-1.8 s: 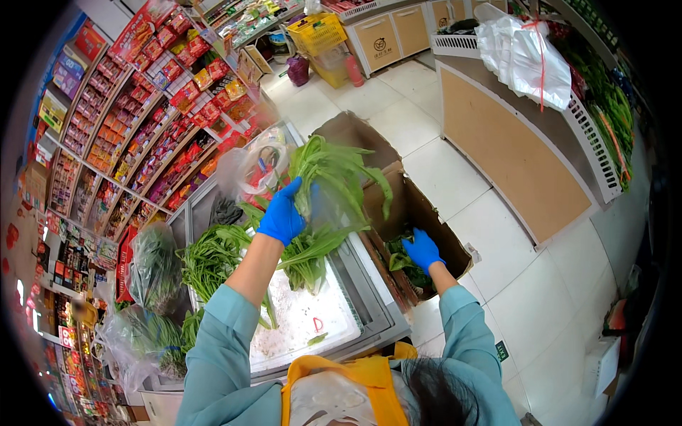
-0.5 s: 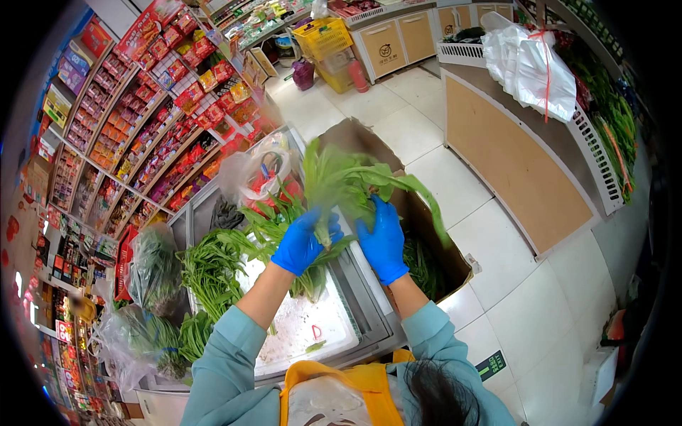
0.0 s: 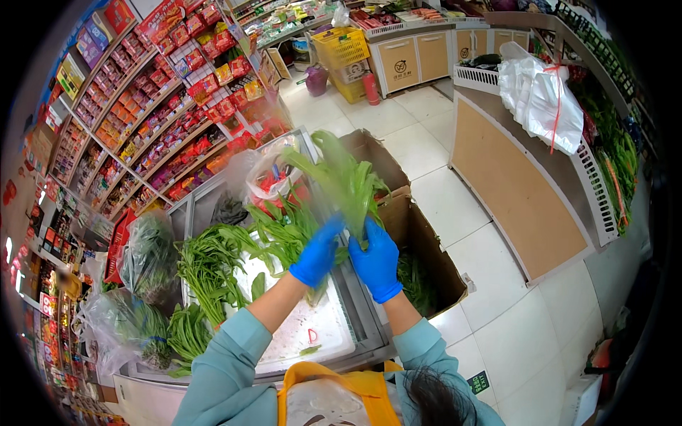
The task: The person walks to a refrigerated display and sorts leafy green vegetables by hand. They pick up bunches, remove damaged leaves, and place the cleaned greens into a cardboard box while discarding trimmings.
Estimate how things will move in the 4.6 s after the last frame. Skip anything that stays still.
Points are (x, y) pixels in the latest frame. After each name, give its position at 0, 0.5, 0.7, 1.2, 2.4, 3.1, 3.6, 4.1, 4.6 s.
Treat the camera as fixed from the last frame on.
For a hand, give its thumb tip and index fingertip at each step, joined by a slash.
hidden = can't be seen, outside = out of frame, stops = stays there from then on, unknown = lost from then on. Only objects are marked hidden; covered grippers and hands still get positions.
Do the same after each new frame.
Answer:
long-leaf green lettuce head: (345, 190) (327, 207) (315, 192) (302, 200) (281, 271) (283, 259) (291, 251) (280, 244) (284, 256)
left hand: (341, 226)/(346, 212) (330, 215)/(349, 215) (321, 214)/(337, 212) (298, 238)/(304, 232) (293, 306)/(301, 302) (284, 284)/(289, 284) (285, 274)/(290, 272) (282, 269)/(283, 271) (292, 286)/(293, 287)
right hand: (353, 238)/(364, 216) (351, 241)/(342, 240) (346, 236)/(344, 230) (306, 251)/(304, 240) (302, 270)/(301, 258) (404, 244)/(405, 236) (322, 267)/(324, 261) (406, 265)/(407, 255) (305, 230)/(299, 232)

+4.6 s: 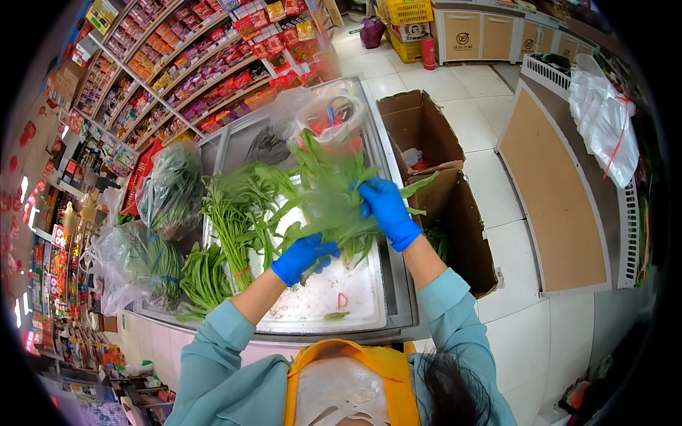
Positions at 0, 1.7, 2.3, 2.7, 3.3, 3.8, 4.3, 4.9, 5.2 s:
long-leaf green lettuce head: (332, 211) (313, 241) (289, 262) (312, 256) (312, 227) (336, 190) (451, 155) (548, 171) (544, 168)
left hand: (336, 247)/(336, 247) (315, 279)/(317, 270) (299, 292)/(306, 280) (326, 291)/(334, 284) (312, 308)/(320, 308) (348, 258)/(356, 246) (395, 217)/(401, 205) (467, 234)/(476, 233) (507, 243)/(517, 228)
right hand: (362, 187)/(354, 188) (308, 262)/(308, 244) (321, 273)/(329, 264) (325, 299)/(329, 290) (338, 237)/(340, 234) (364, 205)/(364, 207) (484, 182)/(480, 183) (576, 199)/(570, 196) (571, 194)/(566, 194)

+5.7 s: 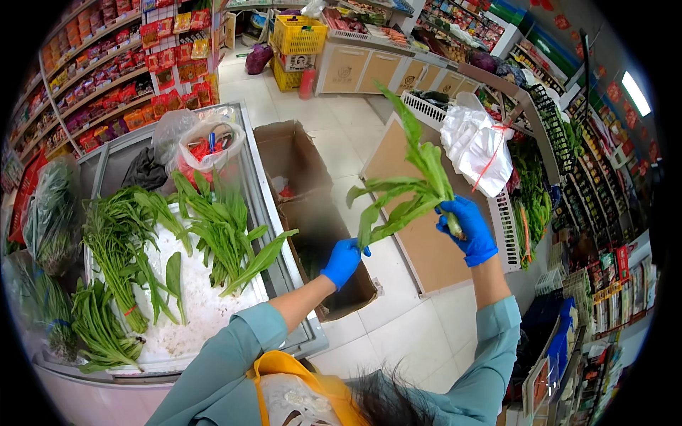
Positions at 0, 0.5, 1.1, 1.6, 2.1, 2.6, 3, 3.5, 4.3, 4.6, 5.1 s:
long-leaf green lettuce head: (424, 187) (426, 189) (421, 160) (429, 166) (424, 163) (426, 172) (425, 174) (425, 180) (402, 174) (404, 174) (417, 180)
left hand: (362, 252)/(372, 249) (350, 218)/(342, 208) (383, 226)/(383, 206) (373, 235)/(380, 233) (367, 243)/(359, 232) (351, 200)/(346, 181) (347, 206)/(349, 204) (370, 229)/(378, 230) (349, 237)/(344, 212) (342, 240)/(355, 230) (358, 250)/(352, 230)
right hand: (445, 205)/(442, 202) (453, 203)/(449, 204) (448, 179)/(443, 181) (455, 180)/(451, 180) (456, 183)/(450, 182) (457, 190)/(451, 191) (456, 191)/(451, 193) (451, 196)/(446, 196) (432, 194)/(427, 193) (431, 194)/(426, 192) (442, 200)/(435, 195)

